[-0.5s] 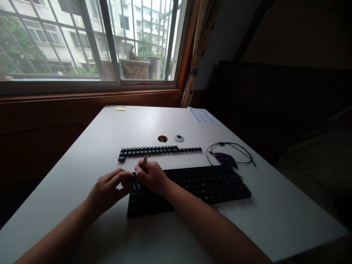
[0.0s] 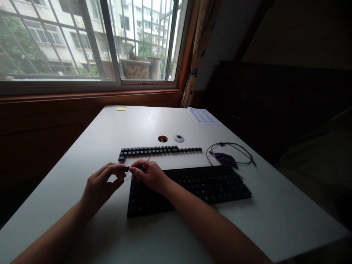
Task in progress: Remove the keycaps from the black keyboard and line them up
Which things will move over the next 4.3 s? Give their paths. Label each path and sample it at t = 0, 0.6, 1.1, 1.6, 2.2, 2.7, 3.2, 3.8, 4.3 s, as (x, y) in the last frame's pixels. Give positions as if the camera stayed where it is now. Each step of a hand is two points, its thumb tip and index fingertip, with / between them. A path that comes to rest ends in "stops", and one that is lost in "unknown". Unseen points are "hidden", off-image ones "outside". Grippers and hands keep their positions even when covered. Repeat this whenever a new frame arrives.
wire keycap puller: (139, 168) (139, 168) (139, 168) (139, 168) (138, 167) (140, 167) (140, 166) (140, 167) (146, 164)
right hand: (130, 170)/(129, 172) (131, 169)/(129, 169) (131, 170)/(129, 171) (131, 170)/(129, 170) (131, 169)/(130, 168) (132, 168)/(131, 167) (133, 167)/(132, 165) (134, 167)/(132, 165) (141, 159)/(138, 163)

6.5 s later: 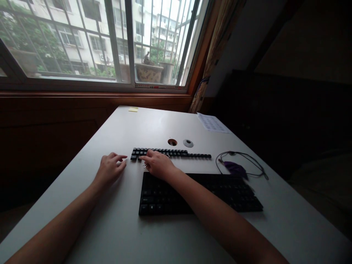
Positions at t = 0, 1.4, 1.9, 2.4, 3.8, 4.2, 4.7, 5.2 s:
wire keycap puller: (149, 164) (147, 165) (147, 165) (148, 165) (148, 165) (160, 152) (171, 171) (167, 179)
left hand: (126, 161)/(128, 158) (132, 167)/(135, 157) (132, 167)/(136, 157) (132, 167)/(136, 157) (132, 167)/(134, 156) (132, 164)/(132, 161) (144, 179)/(145, 181) (146, 186)/(148, 186)
right hand: (147, 165)/(140, 158) (146, 165)/(139, 158) (146, 165)/(139, 156) (146, 166)/(138, 157) (147, 165)/(139, 154) (155, 151)/(151, 151) (169, 169)/(167, 173) (162, 181)/(163, 182)

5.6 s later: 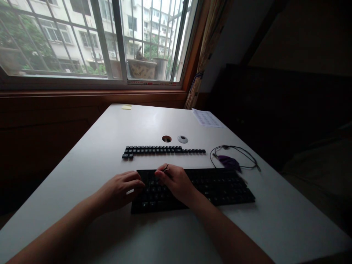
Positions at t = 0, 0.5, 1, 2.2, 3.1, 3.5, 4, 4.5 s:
left hand: (140, 189)/(144, 189) (140, 189)/(143, 190) (140, 189)/(143, 190) (140, 188)/(144, 190) (140, 188)/(143, 190) (141, 187)/(145, 184) (143, 188)/(153, 183) (142, 188)/(150, 185)
right hand: (157, 174)/(157, 177) (158, 171)/(158, 175) (154, 176)/(156, 179) (159, 171)/(159, 176) (163, 167)/(163, 173) (158, 174)/(159, 176) stops

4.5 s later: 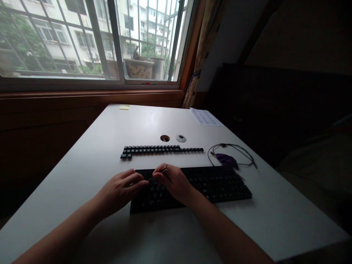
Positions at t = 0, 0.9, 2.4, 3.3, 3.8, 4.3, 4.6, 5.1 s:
wire keycap puller: (158, 175) (157, 175) (153, 178) (154, 182) (154, 184) (156, 169) (147, 161) (145, 160)
black keycap: hidden (149, 186) (138, 181) (142, 183) (142, 184) (146, 167) (138, 162) (138, 161)
left hand: (141, 188)/(149, 184) (141, 193)/(148, 187) (134, 180)/(138, 178) (135, 186)/(141, 182) (136, 189)/(142, 183) (127, 172)/(131, 169) (113, 160)/(115, 162) (107, 156)/(109, 159)
right hand: (155, 174)/(155, 177) (156, 170)/(156, 175) (154, 176)/(153, 180) (144, 188)/(145, 181) (144, 187)/(144, 183) (147, 171)/(148, 167) (139, 163)/(141, 161) (139, 162)/(140, 158)

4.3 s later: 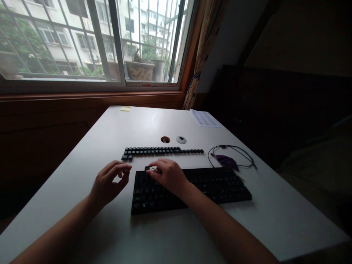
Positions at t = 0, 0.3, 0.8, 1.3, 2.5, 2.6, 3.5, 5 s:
wire keycap puller: (157, 170) (148, 162) (145, 161) (143, 167) stops
black keycap: (147, 169) (139, 163) (139, 162) (139, 161) (133, 158) stops
left hand: (128, 173)/(132, 170) (114, 161)/(117, 163) (109, 157)/(111, 160) (110, 158)/(113, 161) (128, 168)/(131, 157) stops
right hand: (148, 172)/(149, 168) (140, 165)/(141, 162) (140, 164)/(141, 160) (144, 167)/(138, 163) (142, 165)/(135, 156) stops

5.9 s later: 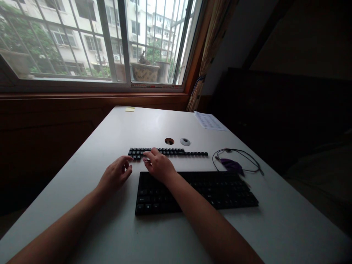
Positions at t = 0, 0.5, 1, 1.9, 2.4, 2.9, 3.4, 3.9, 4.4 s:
wire keycap puller: (150, 161) (165, 160) (170, 171) (162, 178) (170, 171) (170, 173) (165, 175) (160, 181) (157, 181)
left hand: (131, 167)/(133, 161) (136, 174)/(139, 173) (140, 180)/(142, 181) (141, 185)/(147, 186) stops
right hand: (145, 160)/(144, 154) (162, 147)/(166, 159) (164, 163)/(170, 177) (159, 169)/(163, 179) (163, 165)/(168, 177) (163, 169)/(166, 175) (160, 176)/(161, 173) (157, 185)/(160, 181) (155, 185)/(159, 181)

